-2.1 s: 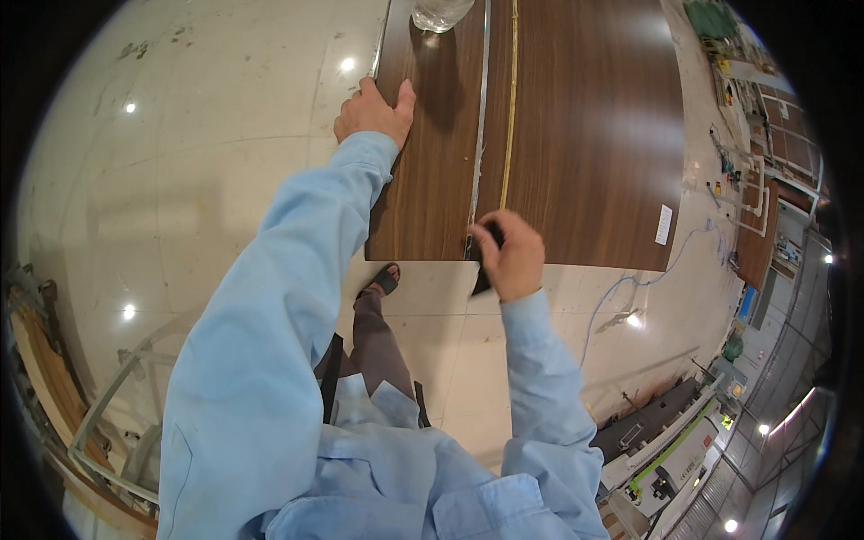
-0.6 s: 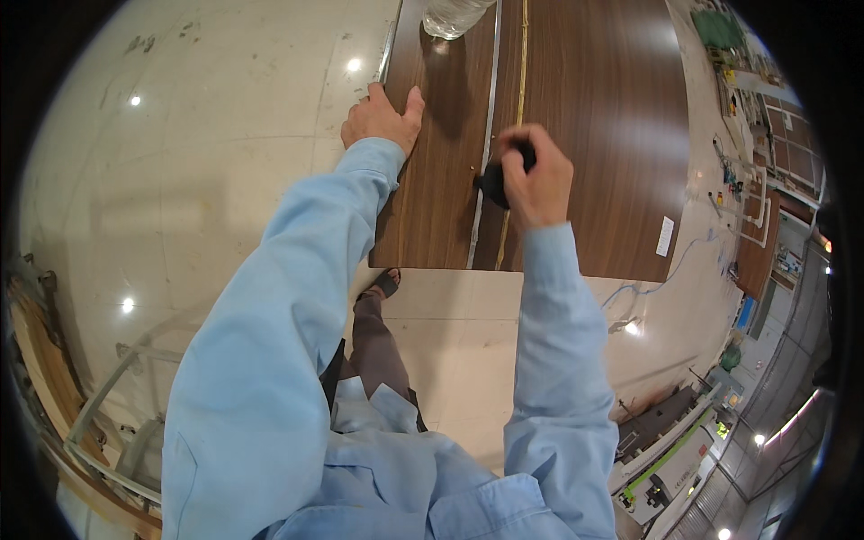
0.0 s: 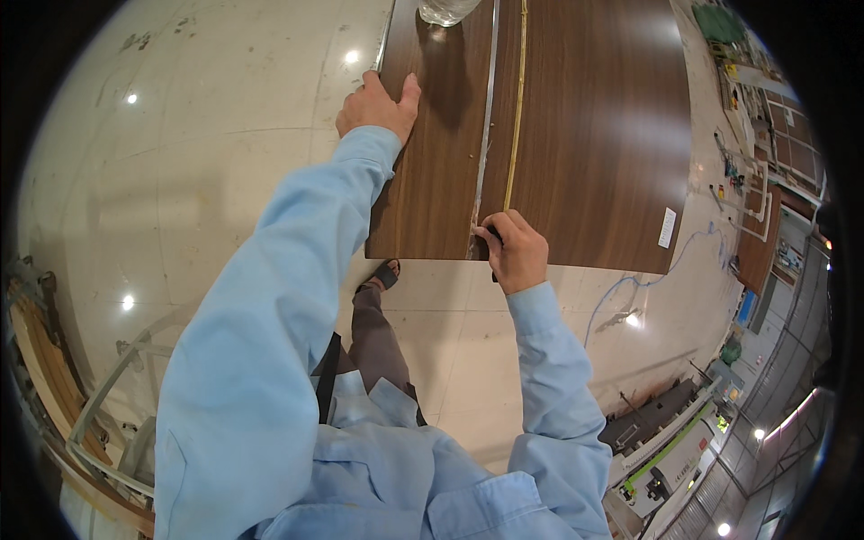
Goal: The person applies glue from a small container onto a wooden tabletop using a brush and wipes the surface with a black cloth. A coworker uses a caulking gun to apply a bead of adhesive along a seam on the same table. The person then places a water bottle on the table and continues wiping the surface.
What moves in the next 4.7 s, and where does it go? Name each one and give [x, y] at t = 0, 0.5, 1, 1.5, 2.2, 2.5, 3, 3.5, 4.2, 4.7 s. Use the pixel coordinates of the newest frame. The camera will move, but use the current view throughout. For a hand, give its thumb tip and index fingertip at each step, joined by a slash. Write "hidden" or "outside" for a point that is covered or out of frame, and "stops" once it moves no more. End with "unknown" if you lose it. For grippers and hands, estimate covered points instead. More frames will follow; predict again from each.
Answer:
black cloth: [493, 240] [484, 234] [477, 256] [473, 239] [481, 270] [479, 252] [477, 253] [484, 269] [494, 187] [489, 251]
right hand: [477, 228]/[489, 228] [480, 218]/[490, 221] [475, 230]/[488, 227] [475, 219]/[485, 223] [476, 232]/[488, 237] [476, 228]/[488, 234] [478, 213]/[489, 217] [479, 227]/[492, 230] [494, 178]/[501, 175] [476, 227]/[490, 232]

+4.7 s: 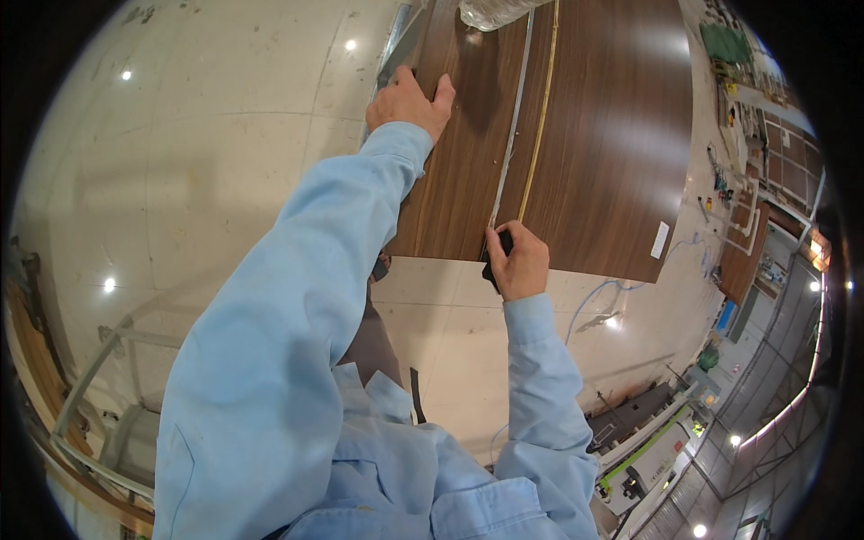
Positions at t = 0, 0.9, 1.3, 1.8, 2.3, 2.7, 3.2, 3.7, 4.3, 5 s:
black cloth: [498, 254] [493, 257] [485, 264] [428, 362] [558, 239] [548, 230] stops
left hand: [447, 83]/[405, 84] [447, 84]/[405, 84] [443, 86]/[403, 74] [462, 224]/[448, 221] [458, 208]/[447, 212] [459, 211]/[448, 220] [461, 207]/[452, 217] [461, 208]/[453, 216] [468, 192]/[459, 202] [462, 205]/[453, 212]
right hand: [487, 229]/[500, 236] [491, 227]/[499, 220] [503, 228]/[503, 228] [438, 325]/[433, 333] [587, 218]/[579, 222] [577, 208]/[572, 213] stops

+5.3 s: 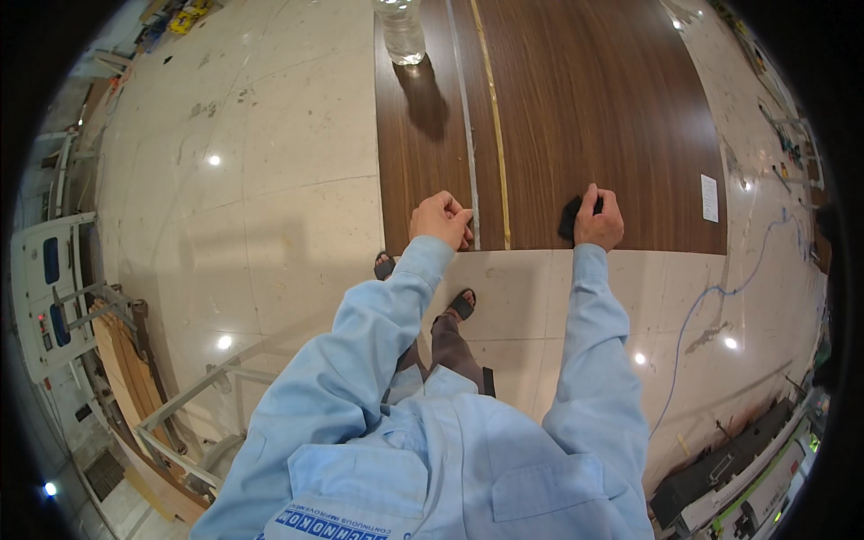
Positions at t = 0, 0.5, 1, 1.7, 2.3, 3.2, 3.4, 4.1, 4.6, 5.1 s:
left hand: [468, 213]/[460, 220] [468, 212]/[459, 221] [462, 209]/[451, 217] [466, 201]/[458, 213] [465, 211]/[456, 220] [466, 210]/[457, 220] [465, 208]/[458, 219] [465, 205]/[457, 215] [471, 238]/[456, 239] [475, 233]/[463, 229]

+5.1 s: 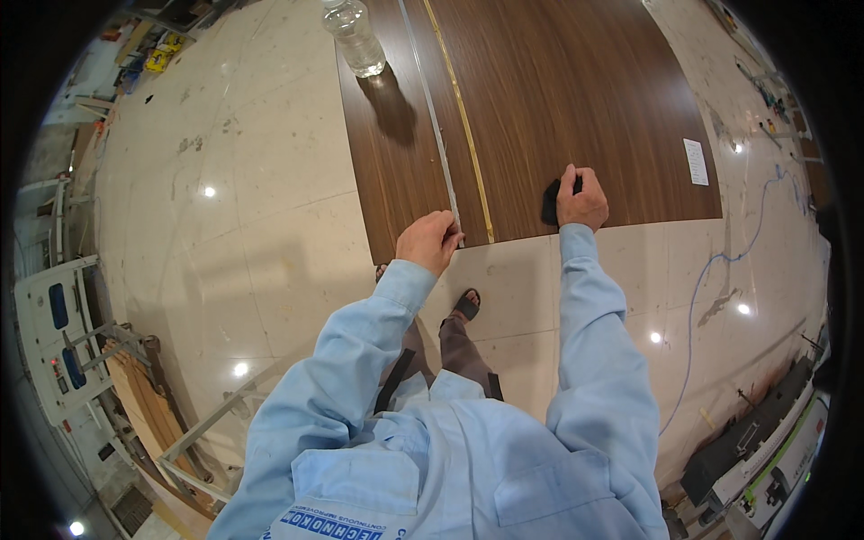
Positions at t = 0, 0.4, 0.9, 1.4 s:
left hand: [460, 232]/[448, 229] [456, 220]/[443, 218] [454, 208]/[442, 207] [436, 164]/[427, 170]

